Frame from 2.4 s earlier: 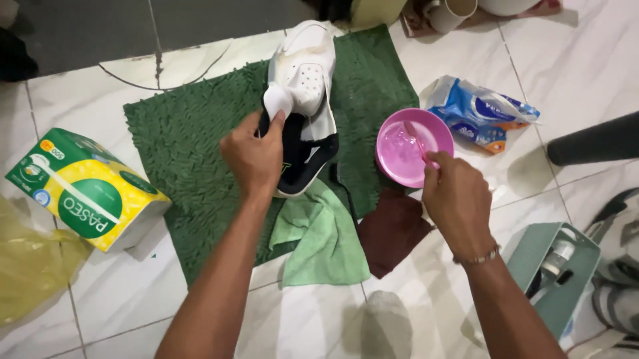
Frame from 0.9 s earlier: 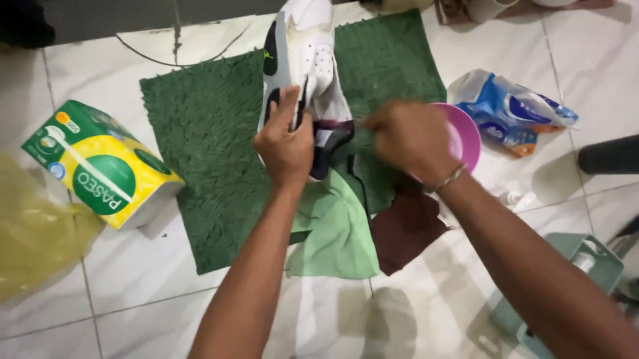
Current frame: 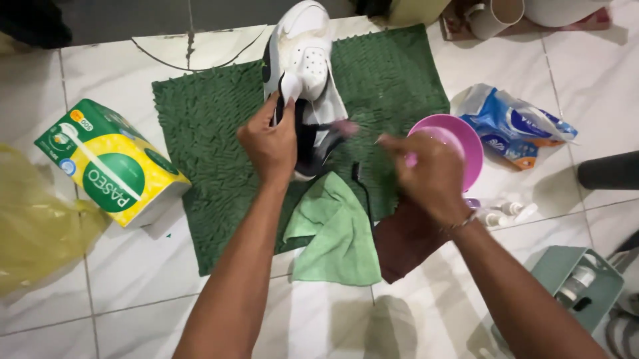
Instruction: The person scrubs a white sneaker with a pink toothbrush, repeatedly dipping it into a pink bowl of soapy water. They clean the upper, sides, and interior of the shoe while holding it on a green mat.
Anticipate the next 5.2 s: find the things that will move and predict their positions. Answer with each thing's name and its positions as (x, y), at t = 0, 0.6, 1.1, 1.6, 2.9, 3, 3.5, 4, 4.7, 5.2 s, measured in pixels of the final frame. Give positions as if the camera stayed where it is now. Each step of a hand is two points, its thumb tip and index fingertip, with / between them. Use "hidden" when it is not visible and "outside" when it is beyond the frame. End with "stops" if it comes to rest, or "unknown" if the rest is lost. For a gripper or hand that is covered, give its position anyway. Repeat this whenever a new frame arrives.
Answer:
white sneaker: (305, 90) (312, 93) (318, 99) (327, 115) (335, 120) (337, 116) (327, 100) (318, 99) (298, 92) (301, 97)
pink toothbrush: (377, 139) (433, 171) (437, 183) (399, 141) (410, 140) (390, 164) (374, 162) (336, 160) (333, 168) (426, 113)
left hand: (289, 100)/(279, 89) (293, 97)/(283, 89) (298, 98)/(290, 91) (303, 99)/(294, 109) (314, 97)/(309, 97) (316, 98)/(307, 99) (317, 114)/(317, 96) (314, 125)/(313, 103) (296, 116)/(291, 98) (284, 113)/(279, 119)
right hand: (394, 148)/(383, 138) (444, 181)/(440, 170) (438, 197)/(444, 181) (405, 157)/(409, 149) (415, 156)/(415, 147) (420, 157)/(414, 147) (387, 164)/(386, 160) (354, 159)/(350, 161) (356, 177)/(351, 177) (452, 140)/(437, 124)

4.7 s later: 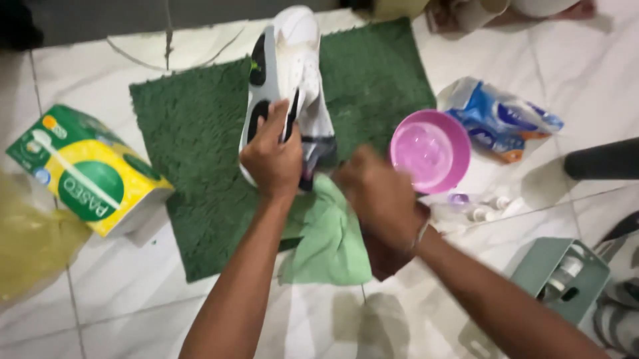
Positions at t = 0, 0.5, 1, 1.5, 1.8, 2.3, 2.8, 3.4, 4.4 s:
white sneaker: (291, 95) (294, 100) (303, 118) (291, 85) (290, 76) (298, 78) (296, 82) (308, 77) (306, 72)
pink toothbrush: (327, 172) (421, 115) (440, 171) (428, 187) (369, 119) (329, 106) (329, 102) (332, 112) (346, 121)
left hand: (289, 119)/(284, 101) (277, 116)/(272, 122) (282, 107)/(255, 116) (278, 110)/(270, 116) (291, 109)/(276, 114) (293, 109)/(271, 103) (294, 114)/(286, 116) (307, 114)/(302, 113) (318, 99)/(318, 92)
right hand: (351, 181)/(345, 180) (447, 143)/(432, 127) (440, 199)/(443, 182) (432, 205)/(436, 190) (406, 118)/(393, 114) (335, 120)/(337, 122) (337, 102)/(334, 109) (353, 98)/(341, 105) (359, 119)/(352, 124)

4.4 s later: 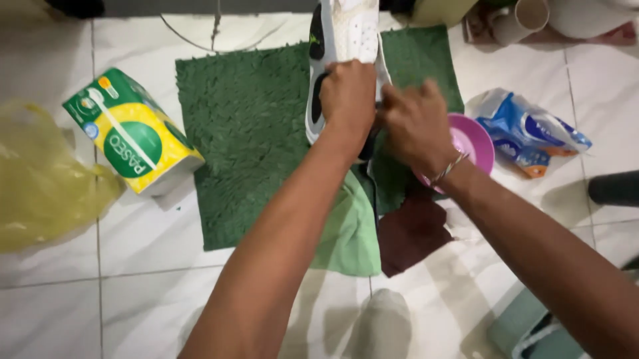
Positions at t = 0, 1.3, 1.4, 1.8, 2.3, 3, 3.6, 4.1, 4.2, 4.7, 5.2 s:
white sneaker: (344, 55) (361, 67) (366, 79) (365, 75) (354, 66) (350, 67) (363, 58) (358, 54) (360, 54) (357, 64) (352, 51)
pink toothbrush: (379, 106) (377, 109) (390, 82) (382, 85) (390, 100) (378, 136) (390, 106) (393, 106) (396, 103) (428, 106) (462, 110)
left hand: (353, 83)/(354, 76) (343, 87)/(344, 88) (347, 92)/(343, 96) (344, 89)/(343, 90) (344, 89)/(341, 87) (344, 84)/(337, 77) (367, 105)/(342, 72) (378, 78)/outside (378, 83)/outside (340, 80)/(301, 8) (348, 61)/(286, 2)
right hand: (392, 105)/(385, 110) (392, 99)/(382, 108) (401, 84)/(390, 93) (398, 79)/(389, 89) (394, 107)/(383, 107) (411, 125)/(395, 125) (401, 106)/(406, 64) (403, 105)/(395, 81) (409, 101)/(403, 82) (407, 142)/(400, 139) (487, 132)/(485, 123)

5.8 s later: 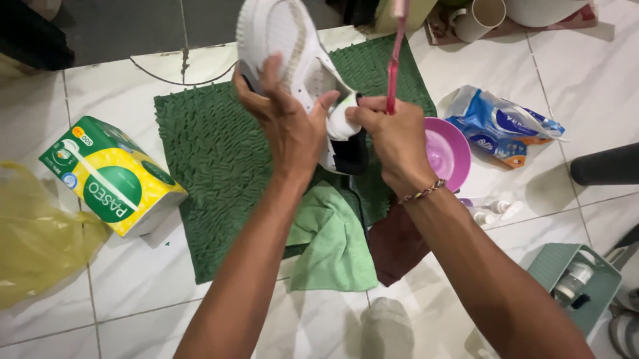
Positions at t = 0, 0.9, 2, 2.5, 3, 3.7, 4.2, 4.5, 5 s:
white sneaker: (308, 80) (317, 86) (325, 87) (325, 89) (318, 90) (329, 95) stops
pink toothbrush: (394, 62) (438, 132) (368, 136) hidden hidden hidden (376, 144) (382, 123) (398, 115)
left hand: (332, 95)/(273, 58) (328, 95)/(274, 59) (317, 92)/(244, 29) (311, 93)/(247, 27) (309, 82)/(243, 22) (325, 80)/(265, 22) (328, 74)/(266, 22) (319, 78)/(256, 26) (317, 77)/(250, 28)
right hand: (352, 114)/(355, 109) (453, 155)/(447, 148) (384, 145)/(383, 144) (374, 145)/(377, 144) (370, 130)/(376, 135) (374, 121)/(377, 114) (392, 141)/(386, 134) (394, 131)/(395, 127) (417, 125)/(403, 125)

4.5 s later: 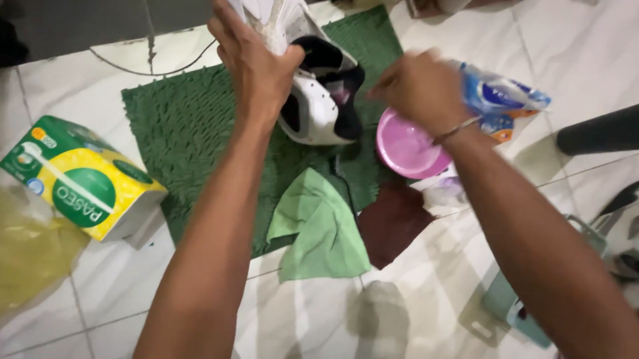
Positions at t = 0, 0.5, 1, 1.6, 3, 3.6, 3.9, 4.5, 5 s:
white sneaker: (305, 65) (303, 65) (301, 62) (293, 56) (299, 59) (308, 73) (307, 67) (308, 65) (298, 61)
pink toothbrush: (361, 96) (376, 86) (383, 89) (425, 154) (341, 123) (348, 122) (352, 122) (362, 123) (370, 123)
left hand: (292, 49)/outside (289, 48)/outside (288, 46)/outside (283, 61)/(197, 2) (285, 51)/outside (295, 61)/outside (296, 60)/outside (302, 49)/outside (279, 45)/outside
right hand: (374, 103)/(374, 99) (397, 95)/(383, 97) (384, 132)/(371, 126) (430, 171)/(432, 166) (360, 133)/(353, 129) (352, 132)/(356, 127) (354, 127)/(358, 126) (348, 110)/(358, 99) (380, 122)/(380, 123)

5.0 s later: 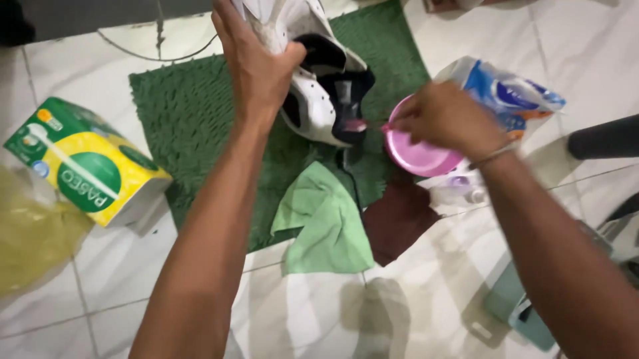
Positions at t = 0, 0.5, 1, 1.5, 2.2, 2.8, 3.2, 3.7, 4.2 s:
white sneaker: (312, 62) (299, 67) (297, 67) (289, 63) (271, 80) (274, 78) (275, 76) (284, 87) (282, 85)
pink toothbrush: (381, 127) (381, 104) (393, 114) (425, 156) (406, 163) (378, 164) (374, 165) (380, 148) (384, 148)
left hand: (293, 45)/outside (281, 54)/outside (273, 55)/outside (273, 62)/(193, 1) (257, 80)/(199, 42) (260, 79)/(208, 38) (260, 79)/(206, 36) (269, 79)/(213, 31) (268, 85)/(215, 37)
right hand: (391, 127)/(391, 127) (406, 108)/(394, 101) (407, 128)/(396, 122) (432, 163)/(432, 161) (430, 179)/(430, 171) (399, 157)/(396, 149) (396, 156)/(393, 151) (389, 152)/(390, 147) (392, 152)/(385, 149)

